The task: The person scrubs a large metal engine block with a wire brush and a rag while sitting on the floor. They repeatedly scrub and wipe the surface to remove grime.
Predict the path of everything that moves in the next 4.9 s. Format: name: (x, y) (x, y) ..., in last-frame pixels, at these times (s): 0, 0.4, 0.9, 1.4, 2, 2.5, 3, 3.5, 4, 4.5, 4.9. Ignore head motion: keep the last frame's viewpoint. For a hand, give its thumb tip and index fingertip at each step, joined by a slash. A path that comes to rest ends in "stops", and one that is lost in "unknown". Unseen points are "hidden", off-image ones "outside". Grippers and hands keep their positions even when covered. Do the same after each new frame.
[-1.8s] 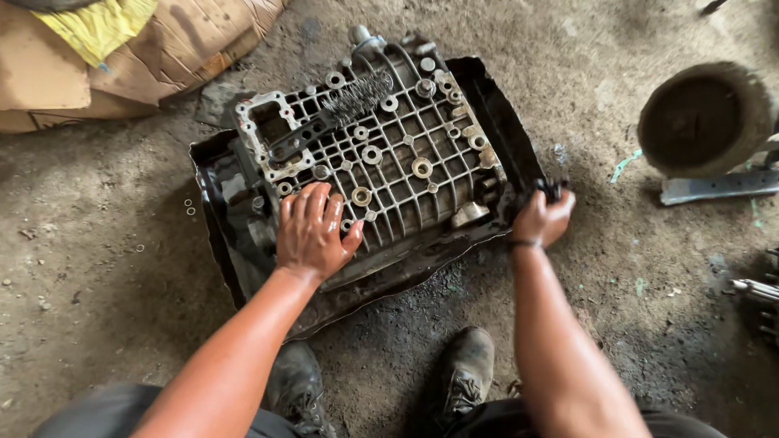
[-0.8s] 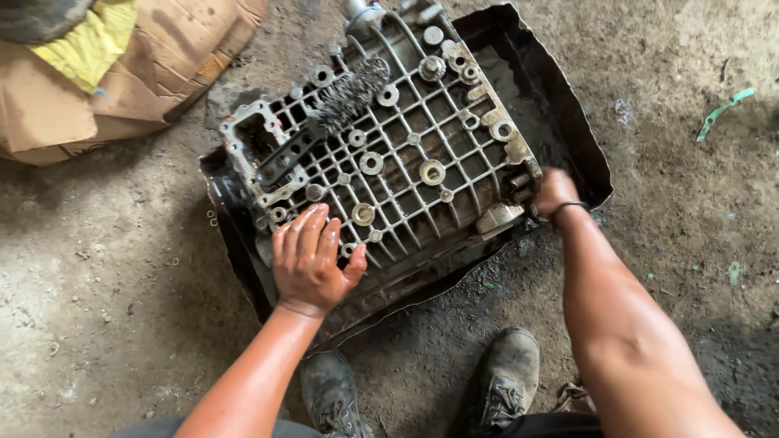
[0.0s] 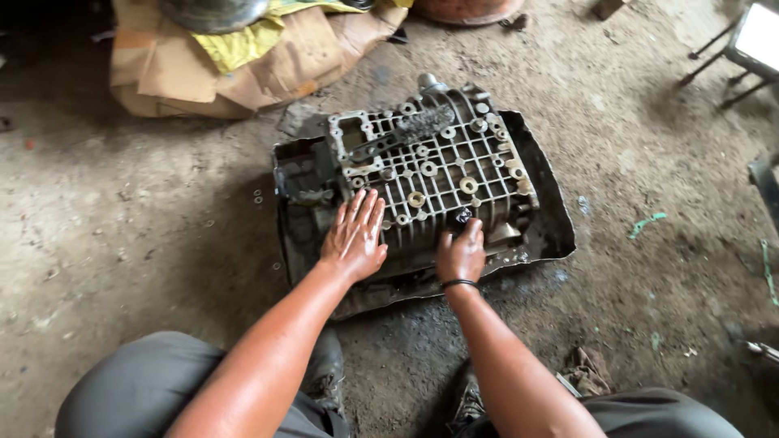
small dark purple rag: (463, 217) (404, 229) (402, 228) (397, 252) (400, 243) (393, 185) (389, 196) (387, 198) (394, 186) stops
thin flat metal blade: (568, 386) (568, 386) (568, 386) (568, 386) (568, 386) (568, 386) (568, 386) (552, 377) (541, 288) (530, 194) (525, 203)
left hand: (381, 245)/(378, 198) (368, 254)/(376, 201) (365, 258)/(385, 206) (368, 248)/(383, 195) (373, 249)/(375, 191) (383, 193)/(387, 171) (382, 214)/(390, 175) (377, 218)/(386, 182) (388, 197)/(391, 172) (398, 194)/(387, 171) (399, 195)/(386, 169)
right hand: (448, 231)/(468, 221) (399, 246)/(413, 236) (396, 250)/(409, 229) (401, 277)/(396, 245) (392, 251)/(405, 239) (441, 177)/(441, 152) (621, 358)/(616, 364) (559, 390)/(557, 384) (595, 311)/(592, 313) (522, 206)/(529, 208) (500, 246)/(498, 240)

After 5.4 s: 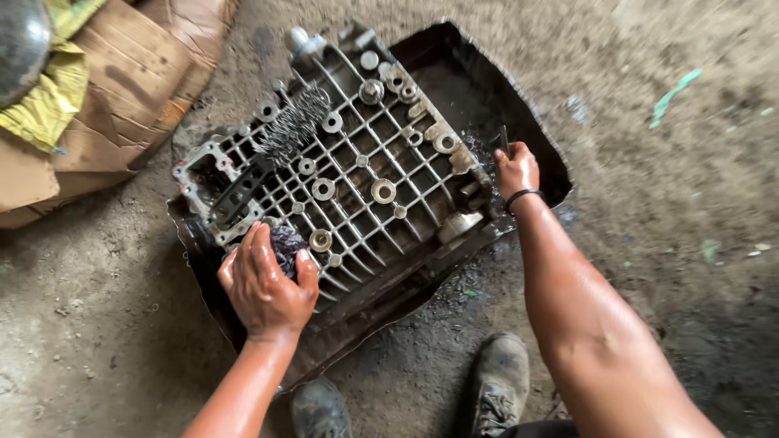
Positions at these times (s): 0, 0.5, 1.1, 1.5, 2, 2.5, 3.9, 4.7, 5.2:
small dark purple rag: (284, 246) (301, 228) (305, 230) (313, 228) (313, 220) (313, 224) (310, 221) stops
thin flat metal blade: (504, 140) (500, 194) hidden hidden hidden hidden hidden hidden hidden
left hand: (300, 252)/(264, 226) (313, 235)/(276, 204) (314, 234)/(275, 208) (319, 236)/(280, 206) (319, 236)/(286, 212) (318, 233)/(280, 203) (314, 232)/(270, 201) stops
right hand: (499, 149)/(507, 149) (496, 195)/(494, 203) (446, 219)/(454, 222) (437, 214)/(444, 220) (439, 216)/(448, 222) (440, 210)/(449, 212) (451, 206)/(469, 221) (453, 205)/(464, 213) (450, 213)/(460, 212)

